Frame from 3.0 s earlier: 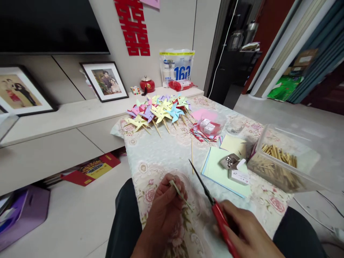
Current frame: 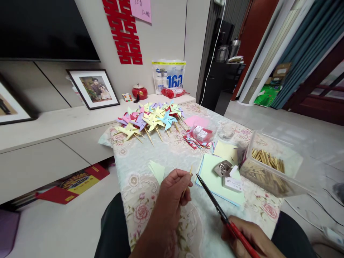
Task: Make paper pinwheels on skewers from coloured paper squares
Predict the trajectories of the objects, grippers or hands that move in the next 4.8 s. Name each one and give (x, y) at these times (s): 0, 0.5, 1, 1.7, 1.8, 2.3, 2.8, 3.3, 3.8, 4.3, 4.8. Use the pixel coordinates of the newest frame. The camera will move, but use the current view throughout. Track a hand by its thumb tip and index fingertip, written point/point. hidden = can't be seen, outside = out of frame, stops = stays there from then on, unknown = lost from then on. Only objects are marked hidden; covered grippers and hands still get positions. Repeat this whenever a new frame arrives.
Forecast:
red-handled scissors: hidden hidden (226, 222) (220, 217) (221, 216) (219, 209) (217, 205) (217, 204) (219, 204) (215, 196) (219, 188)
thin wooden skewer: (187, 182) (189, 179) (189, 183) (190, 186) (190, 186) hidden hidden hidden hidden (188, 192) (189, 187)
left hand: (192, 175)/(190, 183) (194, 177)/(189, 181) (192, 180)/(189, 184) (193, 186)/(189, 191) (192, 186)/(188, 191) (190, 183)/(185, 186) (187, 184)/(186, 186) (185, 184)/(185, 186) (187, 180)/(186, 179) (176, 168)/(172, 165) (191, 196)/(202, 193)

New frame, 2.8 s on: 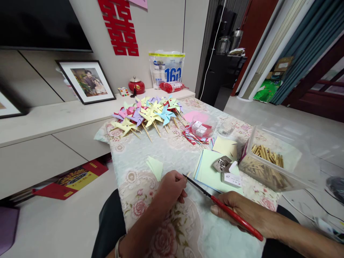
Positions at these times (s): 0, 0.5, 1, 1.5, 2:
red-handled scissors: (216, 201) (216, 200) (218, 200) (214, 192) (219, 184)
left hand: (186, 180)/(184, 182) (184, 179)/(184, 182) (186, 176)/(184, 175) (174, 164)/(170, 161) (190, 192)/(201, 190)
right hand: (208, 215)/(229, 218) (209, 217)/(230, 218) (211, 210)/(225, 217) (199, 209)/(202, 205) (204, 198)/(206, 194)

